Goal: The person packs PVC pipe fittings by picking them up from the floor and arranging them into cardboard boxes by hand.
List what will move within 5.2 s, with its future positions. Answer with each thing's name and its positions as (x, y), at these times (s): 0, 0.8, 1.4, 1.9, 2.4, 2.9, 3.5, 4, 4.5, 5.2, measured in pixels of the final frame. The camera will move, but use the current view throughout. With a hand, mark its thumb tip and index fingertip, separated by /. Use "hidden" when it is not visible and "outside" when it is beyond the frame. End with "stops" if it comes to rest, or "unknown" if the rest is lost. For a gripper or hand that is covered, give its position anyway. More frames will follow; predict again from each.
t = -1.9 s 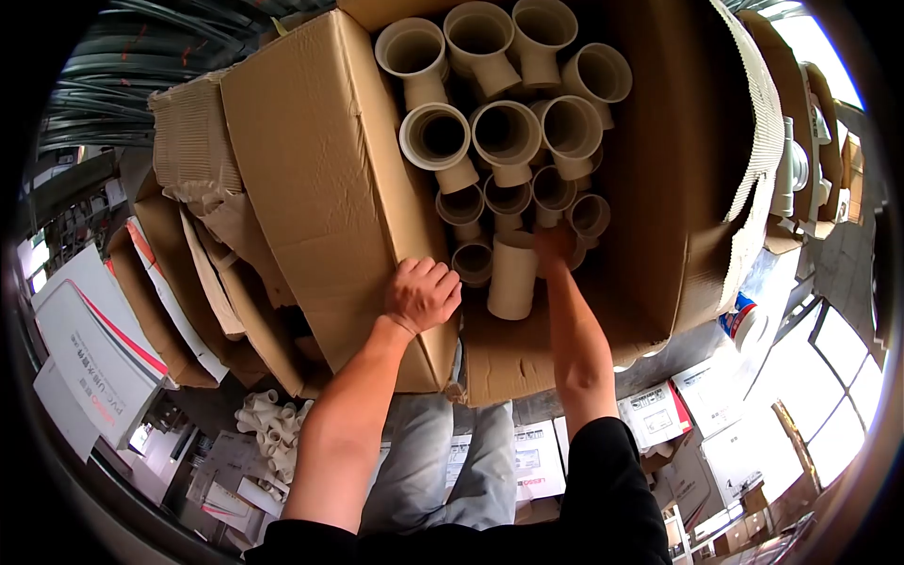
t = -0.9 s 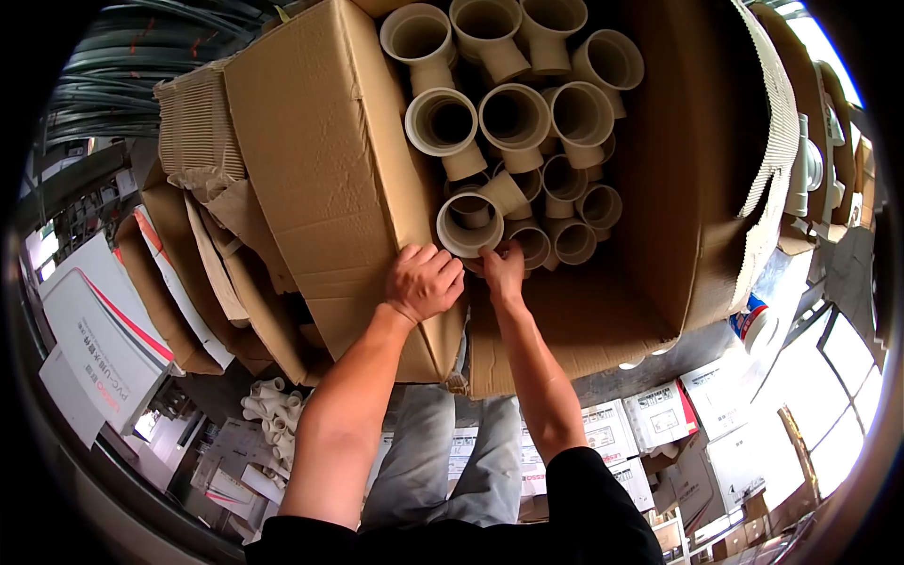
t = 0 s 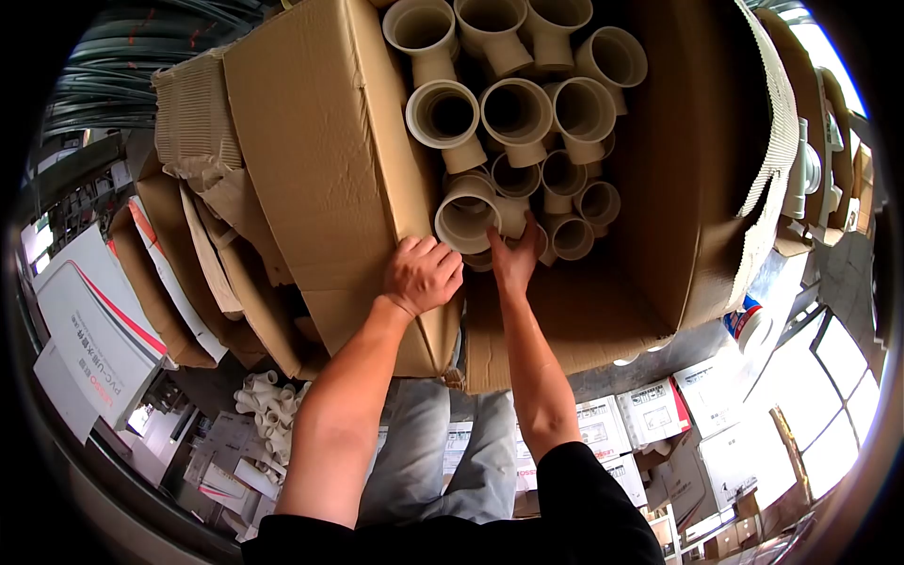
white PVC tee fitting: (469, 216) (478, 202) (464, 206) (468, 209) (474, 216) (486, 222) (465, 206) (458, 200) stops
white PVC tee fitting: hidden hidden hidden hidden (658, 335) (658, 335) (658, 335) (658, 335) (658, 335) (634, 361)
left hand: (458, 263)/(451, 263) (459, 264)/(451, 264) (459, 265)/(450, 265) (460, 264)/(451, 266) (466, 264)/(455, 267) (481, 255)/(482, 228) (457, 235)/(460, 230) (590, 358)/(588, 356) (623, 381)/(609, 378) (610, 357)/(609, 348)
right hand: (499, 225)/(538, 216) (475, 225)/(493, 228) (461, 226)/(489, 228) (462, 226)/(485, 229) (480, 263)/(496, 263) (542, 349)/(546, 330) (529, 337)/(532, 321) (580, 381)/(582, 369) (572, 379)/(569, 372) (581, 376)/(579, 372)

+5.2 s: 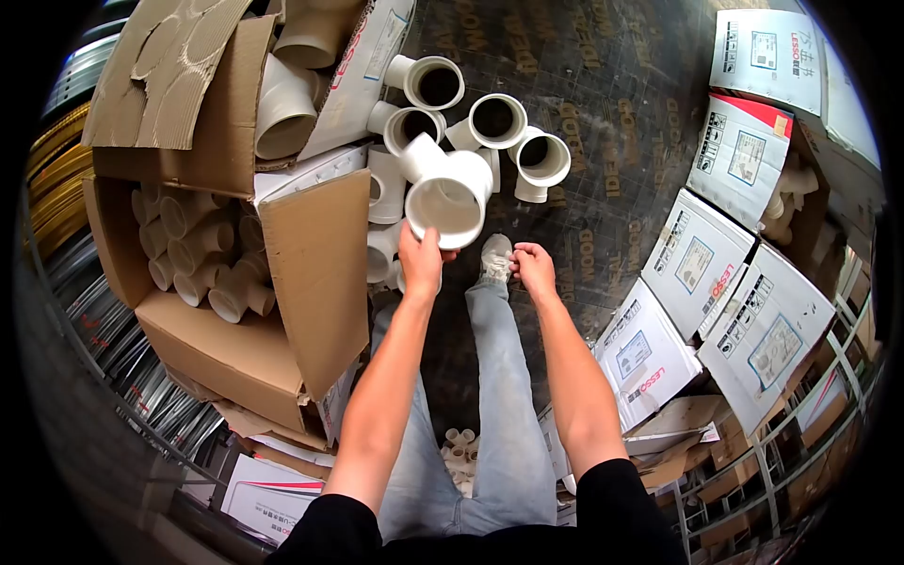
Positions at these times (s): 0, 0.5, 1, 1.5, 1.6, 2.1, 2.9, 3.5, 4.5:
white PVC tee fitting: (446, 195) (463, 241) (472, 266) (224, 385) (205, 377) (203, 346) (209, 270) (216, 263) (216, 262)
white PVC tee fitting: (541, 161) (540, 161) (547, 240) (290, 309) (212, 326) (212, 275) (225, 263) stops
left hand: (431, 226)/(430, 215) (451, 264)/(446, 255) (451, 289)/(448, 274) (250, 395)/(238, 365) (226, 390)/(217, 361) (213, 352)/(207, 334) (212, 260)/(213, 248) (232, 279)/(257, 280) (224, 276)/(235, 273)
right hand: (517, 251)/(514, 247) (534, 179)/(521, 190) (544, 272)/(527, 271) (379, 372)/(375, 342) (309, 377)/(305, 357) (227, 261)/(245, 257) (257, 247)/(264, 244) (260, 247)/(264, 239) (256, 246)/(260, 238)

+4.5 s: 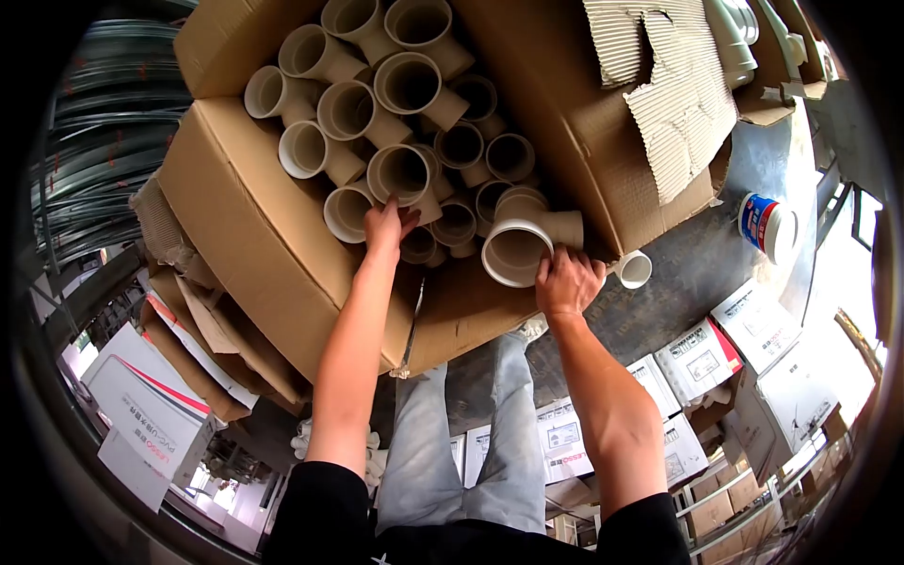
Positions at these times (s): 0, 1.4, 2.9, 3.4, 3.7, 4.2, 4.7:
white PVC tee fitting: (520, 242) (512, 207) (504, 163) (495, 171) (493, 166) (499, 168) (479, 99)
left hand: (390, 193)/(396, 198) (359, 274)/(348, 284) stops
right hand: (547, 256)/(555, 254) (537, 222)/(549, 223) (427, 97)/(425, 98) (506, 203)/(506, 211) (526, 199)/(521, 202) (512, 182)/(514, 180) (486, 119)/(482, 119)

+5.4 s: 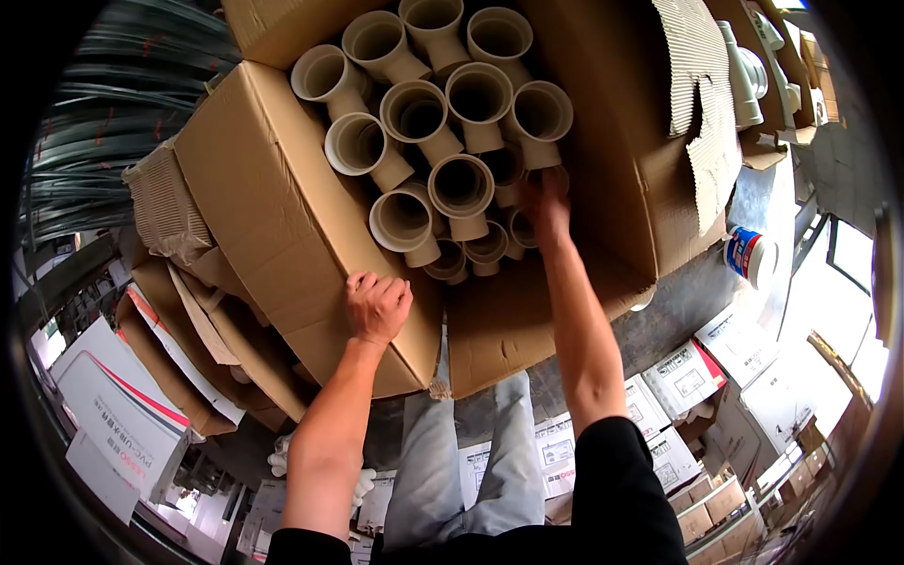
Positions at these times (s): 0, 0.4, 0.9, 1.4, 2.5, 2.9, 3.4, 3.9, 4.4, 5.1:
white PVC tee fitting: hidden hidden (623, 271) (623, 271) (613, 263) (636, 309) (672, 353) (528, 287) (538, 276) (530, 221)
white PVC tee fitting: hidden (637, 295) (637, 295) (637, 295) (635, 296) (646, 343) (693, 380) (618, 275) (591, 257) (592, 256)
left hand: (406, 284)/(398, 294) (412, 284)/(401, 296) (483, 293)/(480, 283) (603, 377)/(601, 373) (589, 269)/(588, 276) (605, 313)/(601, 323) (616, 370)/(617, 356) (483, 302)/(486, 314) (490, 274)/(482, 276) (492, 231)/(483, 229)
right hand: (545, 175)/(534, 174) (524, 282)/(521, 273) (574, 336)/(568, 319) (579, 364)/(575, 357) (619, 304)/(609, 304) (623, 351)/(614, 348) (655, 403)/(649, 390) (640, 284)/(633, 286) (612, 262)/(615, 270) (609, 271)/(612, 278)

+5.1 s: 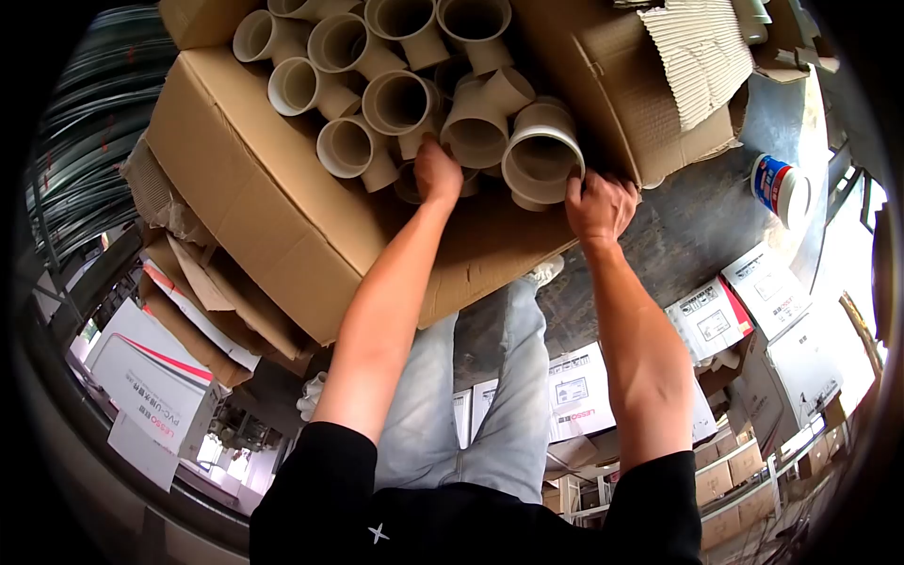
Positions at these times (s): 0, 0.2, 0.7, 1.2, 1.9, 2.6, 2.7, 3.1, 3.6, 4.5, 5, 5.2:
white PVC tee fitting: (479, 127) (478, 128) (470, 120) (461, 111) (462, 106) (456, 79) (454, 77) (454, 78) (461, 86) stops
white PVC tee fitting: (541, 154) (541, 154) (542, 156) (546, 157) (547, 158) (546, 155) (546, 155) (547, 154) (549, 152) (532, 101) stops
left hand: (444, 144)/(436, 143) (454, 148)/(444, 149) (475, 149)/(474, 142) (449, 133)/(442, 123) (448, 120)/(454, 128) (443, 94)/(451, 100) (441, 89)/(449, 98) (446, 93)/(453, 101) (525, 160)/(510, 143) (521, 117)/(516, 109) (550, 178)/(542, 163) (568, 230)/(558, 230)

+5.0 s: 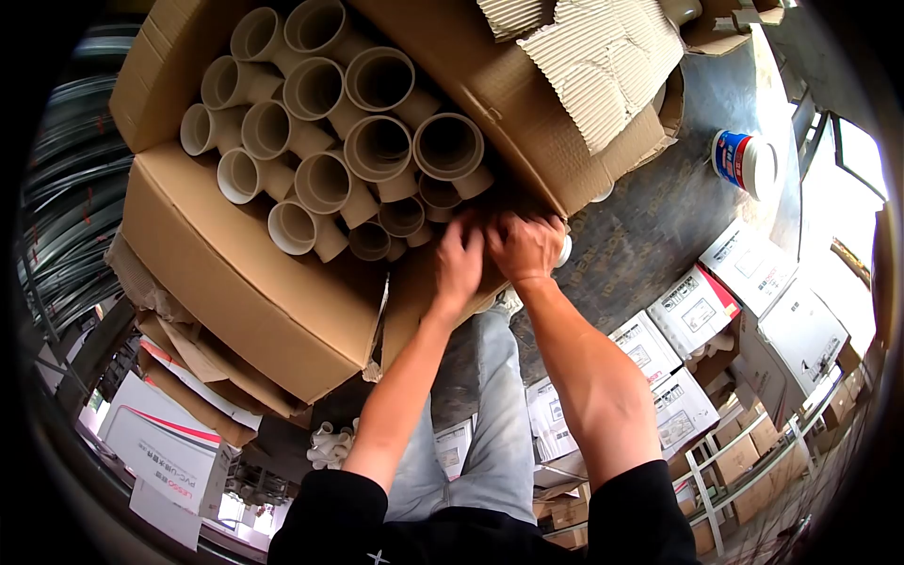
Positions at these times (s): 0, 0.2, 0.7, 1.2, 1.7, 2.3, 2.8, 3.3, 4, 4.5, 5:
white PVC tee fitting: hidden hidden hidden (479, 268) (476, 280) (595, 371) (335, 338) (356, 282) (379, 246) stops
white PVC tee fitting: hidden hidden (476, 293) (476, 293) (499, 309) (609, 412) (425, 367) (405, 290) (427, 258) (428, 255) (440, 248)
left hand: (475, 226)/(468, 212) (501, 273)/(493, 275) (487, 269)/(482, 268) (483, 306)/(486, 293) (485, 301)/(482, 299) (592, 430)/(598, 428) (378, 375)/(371, 383) (380, 295)/(373, 303) (404, 261)/(395, 258) (402, 259)/(382, 255) (429, 267)/(427, 275)
right hand: (494, 223)/(506, 234) (494, 227)/(509, 236) (495, 227)/(504, 241) (521, 324)/(524, 335) (525, 335)/(522, 343) (611, 417)/(623, 402) (471, 362)/(455, 334) (423, 276)/(417, 255) (480, 246)/(490, 245) (472, 247)/(478, 249) (475, 248)/(478, 243)

